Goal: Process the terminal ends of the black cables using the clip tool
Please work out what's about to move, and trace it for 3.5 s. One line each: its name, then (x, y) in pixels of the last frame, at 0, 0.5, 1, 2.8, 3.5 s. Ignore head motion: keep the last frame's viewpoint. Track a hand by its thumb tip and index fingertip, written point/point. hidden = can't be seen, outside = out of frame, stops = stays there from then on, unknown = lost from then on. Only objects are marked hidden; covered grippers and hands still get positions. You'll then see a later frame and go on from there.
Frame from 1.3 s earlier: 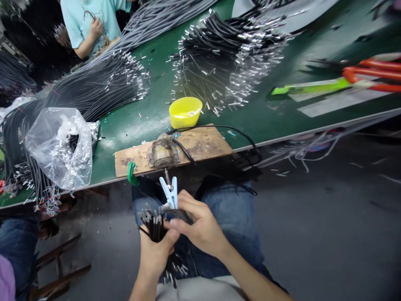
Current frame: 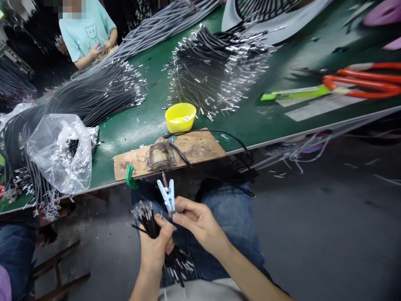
bundle of black cables: (159, 240) (158, 238) (150, 233) (157, 243) (162, 246)
small metal snips: (173, 216) (179, 216) (186, 216) (177, 224) (174, 218)
left hand: (170, 219)/(167, 228) (176, 222)/(167, 223) (170, 220)/(167, 226) (169, 228)/(173, 235) (167, 225)/(170, 235)
right hand: (170, 212)/(172, 220) (173, 213)/(171, 217) (170, 176)/(158, 188) (167, 220)/(167, 228) (171, 212)/(169, 227)

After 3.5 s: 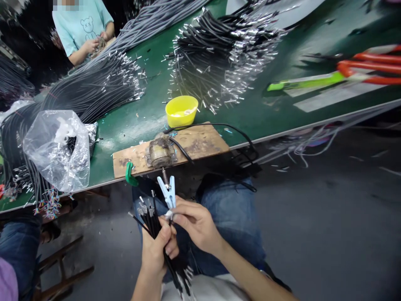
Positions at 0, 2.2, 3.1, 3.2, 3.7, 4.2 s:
bundle of black cables: (162, 244) (160, 235) (158, 239) (158, 238) (161, 244) hidden
small metal snips: (175, 216) (191, 245) (185, 214) (186, 214) (174, 212) hidden
left hand: (168, 223)/(171, 232) (171, 216)/(171, 219) (170, 220)/(168, 220) (170, 220)/(167, 222) (166, 220)/(170, 232) unknown
right hand: (172, 210)/(169, 225) (173, 247)/(184, 250) (170, 210)/(174, 220) (170, 209)/(176, 222) (170, 210)/(168, 215) (175, 212)/(171, 221)

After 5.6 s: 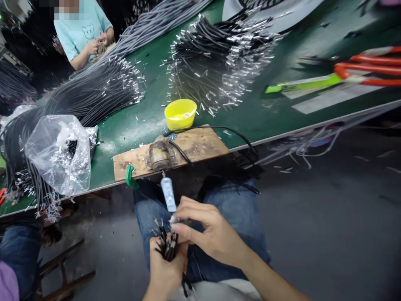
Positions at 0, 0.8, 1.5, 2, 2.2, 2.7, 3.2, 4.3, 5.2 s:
bundle of black cables: (170, 253) (162, 250) (158, 245) (155, 238) (154, 235) (159, 249) (159, 249) (154, 240) (166, 251)
small metal snips: (179, 221) (178, 217) (178, 217) (188, 216) (186, 218) (181, 222) hidden hidden (179, 226)
left hand: (186, 239)/(186, 242) (169, 228)/(173, 239) (173, 226)/(169, 231) unknown
right hand: (174, 225)/(176, 229) (173, 218)/(170, 223) (174, 215)/(170, 222) (163, 177)/(165, 194) (170, 177)/(163, 200) (178, 220)/(176, 229) (175, 225)/(179, 232) (174, 205)/(180, 218) (172, 220)/(178, 235)

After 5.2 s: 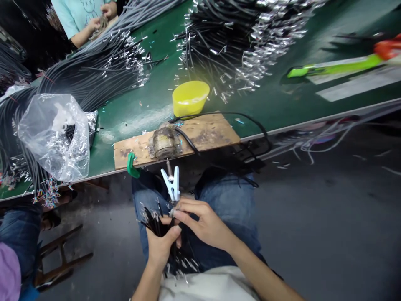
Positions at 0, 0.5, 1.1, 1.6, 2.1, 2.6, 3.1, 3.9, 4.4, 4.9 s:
bundle of black cables: (164, 237) (162, 234) (164, 235) (163, 228) (162, 229) (161, 228) (168, 232) (160, 228) (152, 223) (156, 224)
small metal snips: (179, 214) (183, 211) (179, 208) (177, 206) (184, 202) (185, 201) (181, 197) (186, 210) (191, 209) (187, 209)
left hand: (180, 224)/(179, 226) (177, 220)/(177, 233) (182, 223)/(177, 230) (172, 213)/(169, 214) (172, 210)/(171, 219) (176, 211)/(175, 220) (172, 208)/(176, 221) (182, 220)/(181, 221) (171, 210)/(167, 212) (171, 211)/(169, 213)
right hand: (172, 209)/(177, 223) (168, 213)/(175, 208) (168, 215)/(169, 214) (174, 201)/(170, 212) (178, 198)/(176, 206) (179, 197)/(180, 204) (182, 196)/(172, 199) (190, 211)/(184, 216) (173, 167)/(160, 181) (188, 172)/(175, 181)

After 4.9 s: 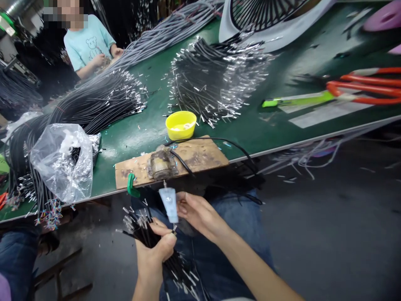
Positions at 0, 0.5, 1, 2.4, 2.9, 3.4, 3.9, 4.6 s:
bundle of black cables: (157, 247) (166, 260) (167, 260) (163, 256) (166, 258) (165, 255) (167, 258) (153, 247)
small metal snips: (185, 232) (183, 232) (178, 228) (194, 226) (192, 226) (193, 220) (188, 221) (187, 221)
left hand: (171, 234)/(170, 236) (179, 242)/(178, 245) (171, 238)/(176, 250) (176, 238)/(179, 248) (175, 234)/(173, 245) (173, 233)/(176, 245) (173, 231)/(175, 244) (170, 230)/(167, 233)
right hand: (184, 194)/(174, 202) (169, 227)/(173, 239) (177, 217)/(172, 227) (187, 235)/(182, 231) (184, 228)/(182, 227) (181, 225)/(177, 218) (182, 230)/(177, 224) (171, 189)/(157, 199)

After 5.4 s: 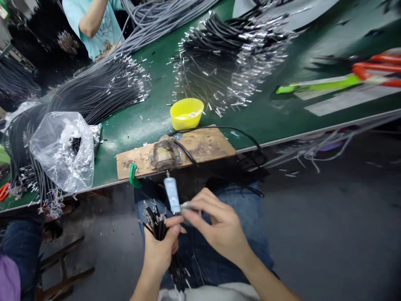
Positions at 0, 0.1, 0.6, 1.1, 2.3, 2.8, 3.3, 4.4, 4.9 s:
bundle of black cables: (164, 242) (169, 246) (166, 247) (167, 246) (164, 244) (159, 235) (156, 232) (160, 239) (163, 239)
small metal snips: (189, 209) (180, 219) (181, 218) (178, 217) (188, 213) hidden hidden (185, 217) (182, 220)
left hand: (178, 222)/(182, 222) (181, 225)/(186, 230) (175, 228)/(170, 229) (172, 224)/(178, 235) (168, 219)/(173, 229) (178, 225)/(175, 227) (175, 217)/(169, 218) (177, 226)/(173, 231) (177, 225)/(173, 220)
right hand: (181, 209)/(182, 214) (168, 223)/(170, 225) (171, 216)/(176, 227) (182, 211)/(174, 225) (179, 216)/(180, 211) (180, 204)/(175, 208) (176, 176)/(160, 191) (180, 218)/(177, 221) (168, 215)/(170, 222)

